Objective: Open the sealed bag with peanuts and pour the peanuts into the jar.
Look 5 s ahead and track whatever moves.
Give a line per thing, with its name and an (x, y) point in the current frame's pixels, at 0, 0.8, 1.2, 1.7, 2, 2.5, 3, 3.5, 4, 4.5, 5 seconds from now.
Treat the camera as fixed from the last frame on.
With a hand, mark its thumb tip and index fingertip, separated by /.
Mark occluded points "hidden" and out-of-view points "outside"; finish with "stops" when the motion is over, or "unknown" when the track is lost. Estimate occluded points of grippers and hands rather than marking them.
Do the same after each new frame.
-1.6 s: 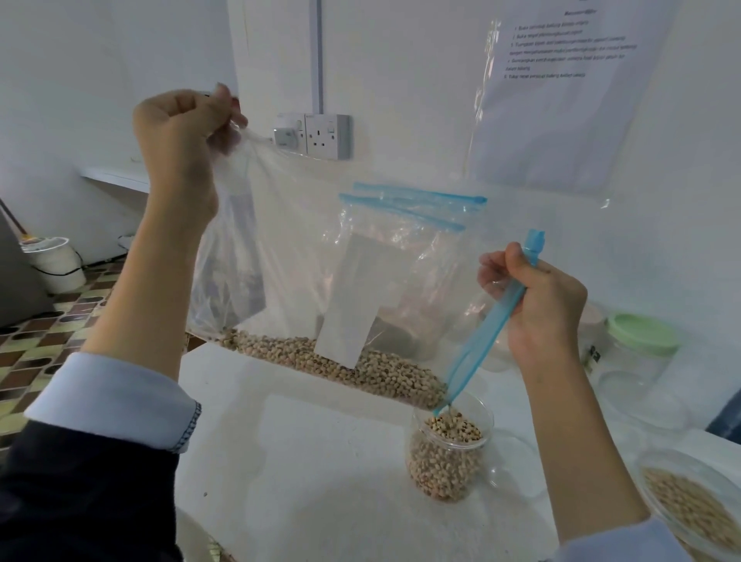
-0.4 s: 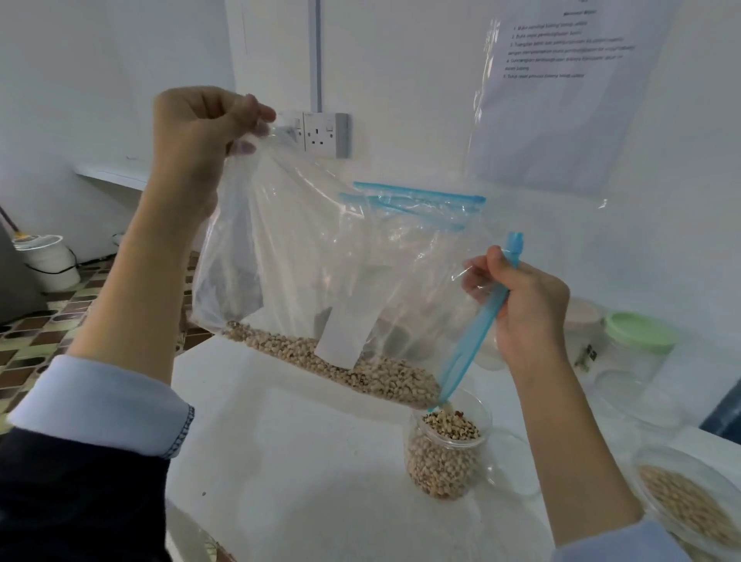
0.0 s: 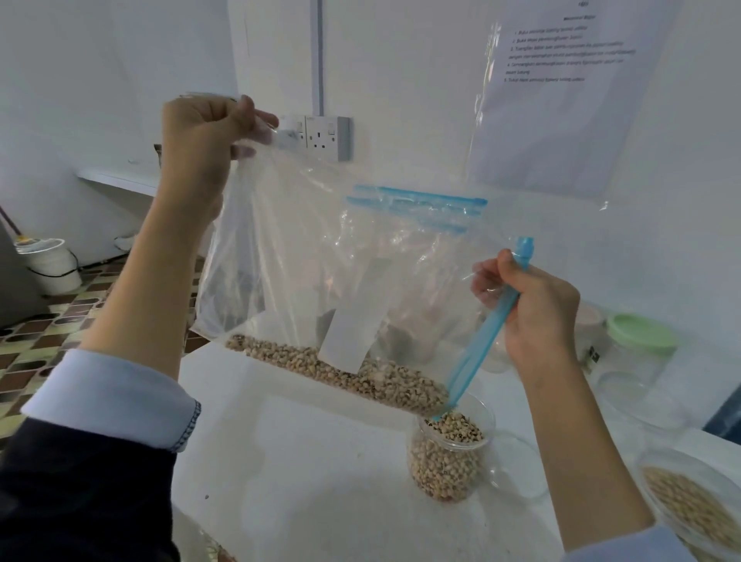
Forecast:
clear zip bag with blue seal: (345, 287) (345, 283) (349, 286) (355, 284) (355, 283) (359, 283) (363, 282) (370, 282) stops
left hand: (255, 100)/(269, 131) (244, 76)/(265, 128) (249, 93)/(264, 140) (274, 95)/(276, 142) (280, 92)/(282, 140) (290, 93)/(289, 139) (305, 81)/(307, 133) (311, 80)/(306, 130) (320, 78)/(311, 122) (322, 76)/(317, 130) (321, 68)/(320, 122)
right hand: (497, 251)/(491, 262) (504, 255)/(495, 265) (502, 257)/(493, 268) (505, 258)/(496, 270) (502, 258)/(493, 269) (506, 260)/(495, 270) (511, 265)/(500, 272) (522, 264)/(508, 271) stops

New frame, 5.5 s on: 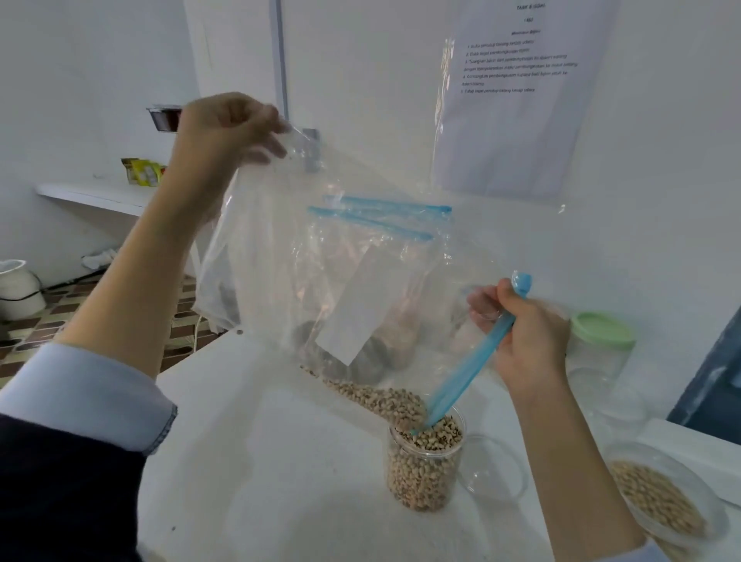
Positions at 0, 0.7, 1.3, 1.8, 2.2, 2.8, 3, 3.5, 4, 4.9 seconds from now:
clear zip bag with blue seal: (347, 287) (349, 289) (352, 289) (364, 287) (366, 294) (371, 296) (374, 305) (378, 298) (388, 307) (385, 301)
left hand: (276, 107)/(281, 125) (257, 161)/(297, 138) (275, 139)/(310, 131) (286, 139)/(325, 126) (316, 186)/(328, 132) (297, 240)/(302, 182) (276, 272)/(292, 227) (283, 239)/(284, 222) (269, 277)/(267, 250) (283, 282)/(266, 246)
right hand: (495, 280)/(490, 286) (497, 286)/(494, 290) (497, 289)/(493, 295) (510, 288)/(504, 296) (514, 294)/(509, 300) (521, 299)/(516, 304) (520, 301)/(517, 307) (518, 303)/(519, 308) (521, 309)/(518, 315) (516, 304)/(513, 309)

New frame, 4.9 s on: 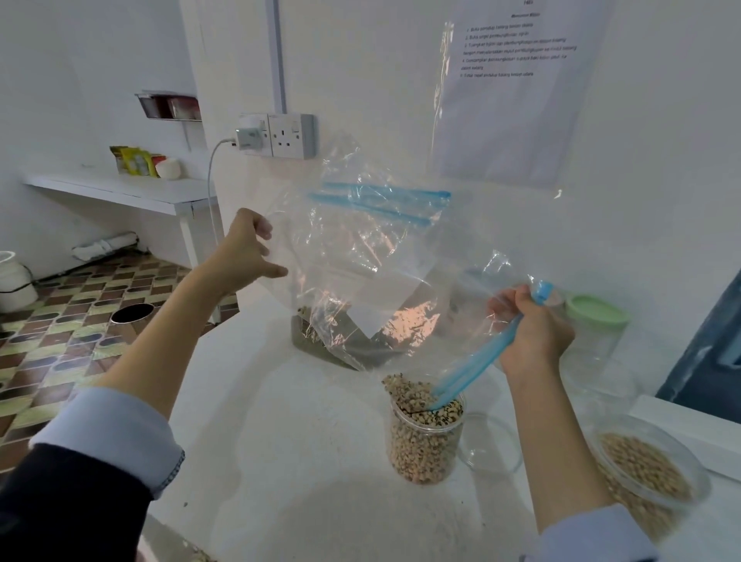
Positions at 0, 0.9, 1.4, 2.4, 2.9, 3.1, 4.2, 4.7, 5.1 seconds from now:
clear zip bag with blue seal: (388, 284) (373, 269) (371, 267) (376, 249) (389, 251) (402, 255) (419, 246) (422, 247) (421, 263)
left hand: (287, 266)/(269, 231) (258, 258)/(262, 254) (256, 259)/(266, 246) (262, 227)/(262, 224) (318, 254)/(325, 249) (344, 271)/(346, 270) (365, 251)/(360, 257) (368, 252)/(358, 258) (385, 292)/(380, 278)
right hand: (515, 286)/(513, 290) (512, 265)/(505, 275) (506, 265)/(502, 272) (513, 271)/(507, 278) (515, 289)/(513, 292) (520, 300)/(522, 304) (533, 294)/(537, 298) (536, 288)/(540, 292) (532, 299)/(530, 299)

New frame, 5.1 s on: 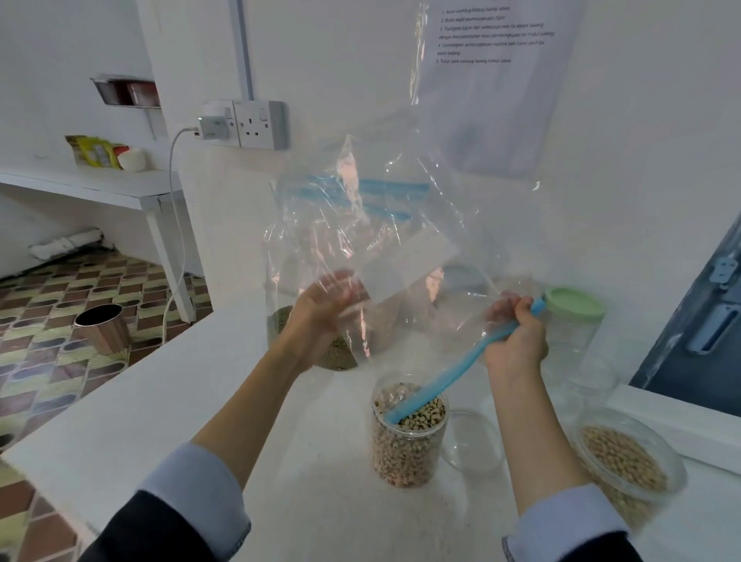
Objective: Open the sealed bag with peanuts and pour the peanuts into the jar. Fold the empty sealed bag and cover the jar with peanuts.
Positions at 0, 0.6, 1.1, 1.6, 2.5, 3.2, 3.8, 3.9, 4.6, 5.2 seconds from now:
clear zip bag with blue seal: (399, 261) (403, 276) (405, 291) (409, 291) (407, 245) (561, 244) outside outside outside outside
left hand: (362, 293)/(357, 277) (398, 340)/(374, 338) (406, 331)/(401, 341) (396, 374)/(399, 357) (339, 294)/(317, 244) (483, 172)/(469, 166) outside outside outside/(719, 431) outside
right hand: (512, 295)/(511, 294) (512, 287)/(519, 290) (520, 280)/(522, 286) (519, 276)/(517, 282) (505, 254)/(493, 247) (655, 209)/(672, 195) outside outside outside outside

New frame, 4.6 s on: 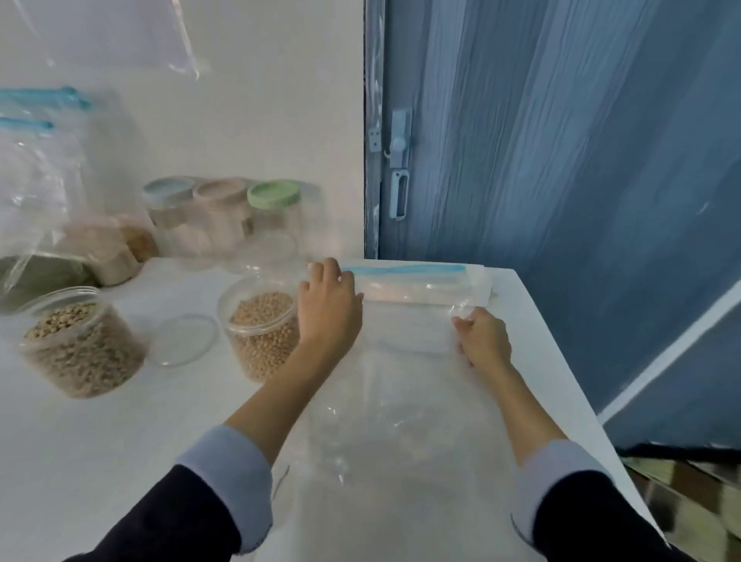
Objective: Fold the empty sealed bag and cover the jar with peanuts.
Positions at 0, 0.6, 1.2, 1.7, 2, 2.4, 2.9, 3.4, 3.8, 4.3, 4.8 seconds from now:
clear zip bag with blue seal: (399, 388) (398, 403) (387, 401) (405, 397) (407, 409) (408, 393) (406, 402) (405, 408) (389, 414) (372, 434) (391, 420)
long white box: (415, 284) (415, 284) (415, 284) (415, 284) (397, 283) (401, 272) (402, 279) (400, 289) (400, 288) (393, 293) (393, 293)
left hand: (361, 286)/(343, 269) (381, 324)/(370, 313) (373, 390)/(365, 351) (397, 326)/(387, 308) (413, 350)/(390, 311) (414, 356)/(393, 309) (415, 353)/(388, 314) (415, 354)/(382, 316) (378, 331)/(368, 316) (277, 503)/(324, 444) (294, 461)/(316, 439)
right hand: (458, 313)/(464, 331) (465, 333)/(484, 310) (410, 375)/(425, 343) (422, 356)/(423, 351) (424, 288)/(421, 282) (413, 269)/(403, 271) (422, 286)/(406, 292) (418, 299)/(408, 308) (412, 304)/(405, 283) (430, 423)/(395, 408) (488, 479)/(463, 432)

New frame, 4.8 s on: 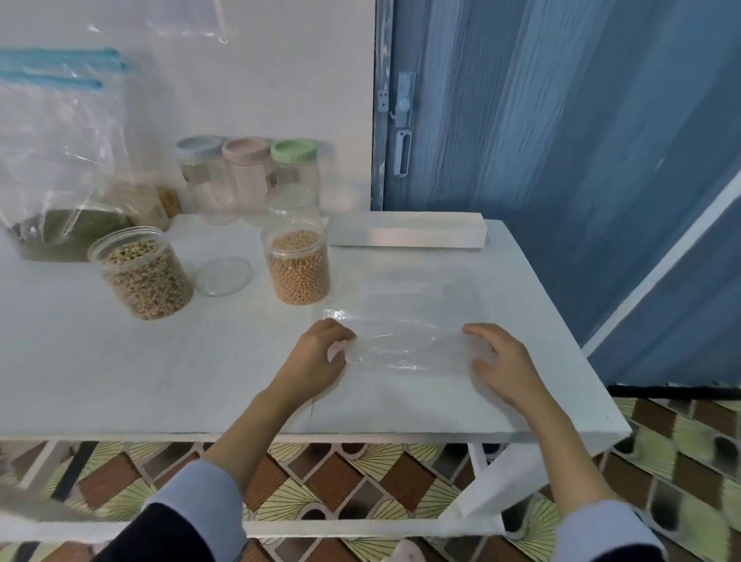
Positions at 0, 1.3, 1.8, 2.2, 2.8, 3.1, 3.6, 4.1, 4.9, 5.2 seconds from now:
clear zip bag with blue seal: (408, 322) (404, 312) (405, 307) (407, 309) (400, 309) (400, 310) (401, 312) (402, 314) (429, 299) (429, 299)
left hand: (334, 353)/(350, 338) (315, 349)/(318, 339) (306, 347)/(308, 340) (348, 357)/(340, 321) (319, 340)/(326, 325) (326, 332)/(313, 332) (324, 346)/(308, 330) (365, 305)/(366, 284) (279, 270)/(283, 271) (98, 237)/(106, 235)
right hand: (482, 360)/(463, 329) (466, 354)/(489, 327) (479, 355)/(495, 323) (479, 354)/(490, 322) (487, 352)/(472, 346) (474, 341)/(491, 334) (486, 347)/(492, 338) (419, 311)/(428, 297) (316, 230)/(311, 234) (198, 281)/(194, 253)

